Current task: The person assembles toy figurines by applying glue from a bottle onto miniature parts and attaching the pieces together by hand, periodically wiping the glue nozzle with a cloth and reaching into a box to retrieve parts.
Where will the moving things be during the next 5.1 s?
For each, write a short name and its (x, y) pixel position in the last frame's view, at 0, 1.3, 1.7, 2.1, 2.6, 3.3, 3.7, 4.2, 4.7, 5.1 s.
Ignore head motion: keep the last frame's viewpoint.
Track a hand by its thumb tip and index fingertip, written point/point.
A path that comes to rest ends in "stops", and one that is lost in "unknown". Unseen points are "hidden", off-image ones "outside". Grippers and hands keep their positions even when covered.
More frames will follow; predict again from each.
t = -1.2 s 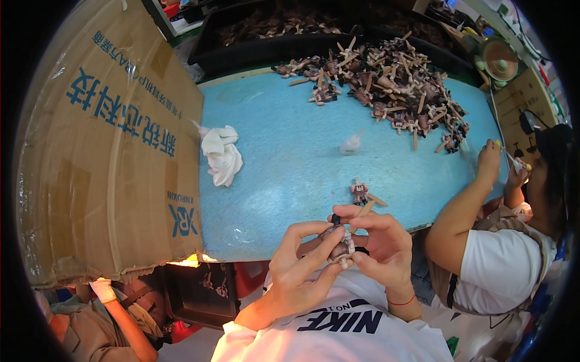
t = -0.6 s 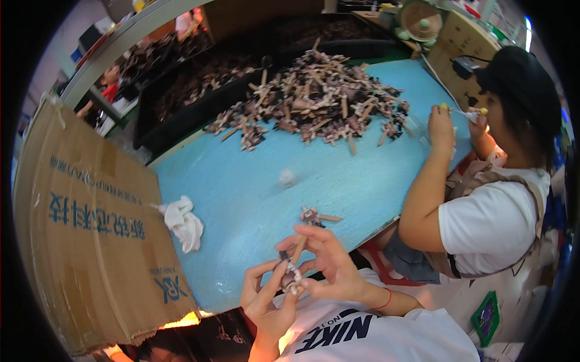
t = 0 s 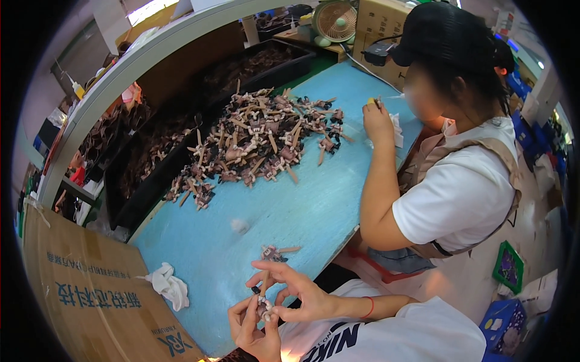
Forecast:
brown toy robot figurine with sword: (264, 308) (266, 307) (267, 306) (264, 308) (277, 301) (269, 307) (270, 305) (264, 301) (137, 186) hidden
left hand: (276, 313)/(255, 299) (275, 311)/(262, 299) (274, 311)/(261, 298) (271, 312)/(255, 299) (289, 309)/(269, 291) (241, 313)/(274, 294) (242, 303)/(267, 291) (241, 299)/(262, 289) (126, 204)/(146, 183) (198, 246)/(209, 235)
right hand: (273, 314)/(254, 263) (276, 312)/(259, 261) (276, 313)/(258, 262) (274, 313)/(256, 264) (288, 307)/(275, 246) (296, 312)/(280, 270) (295, 308)/(281, 279) (297, 301)/(281, 278) (295, 303)/(276, 286) (298, 293)/(280, 277)

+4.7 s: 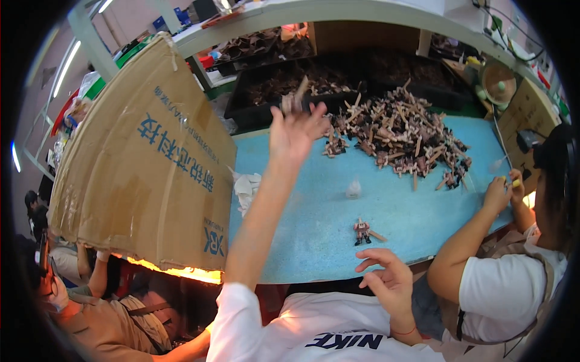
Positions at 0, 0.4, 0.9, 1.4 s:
left hand: (274, 108)/(302, 105) (312, 183)/(324, 182) (302, 235)/(306, 227) (326, 252)/(328, 246)
right hand: (364, 279)/(366, 255) (371, 273)/(372, 250) (381, 258)/(382, 244) (372, 255)/(370, 244)

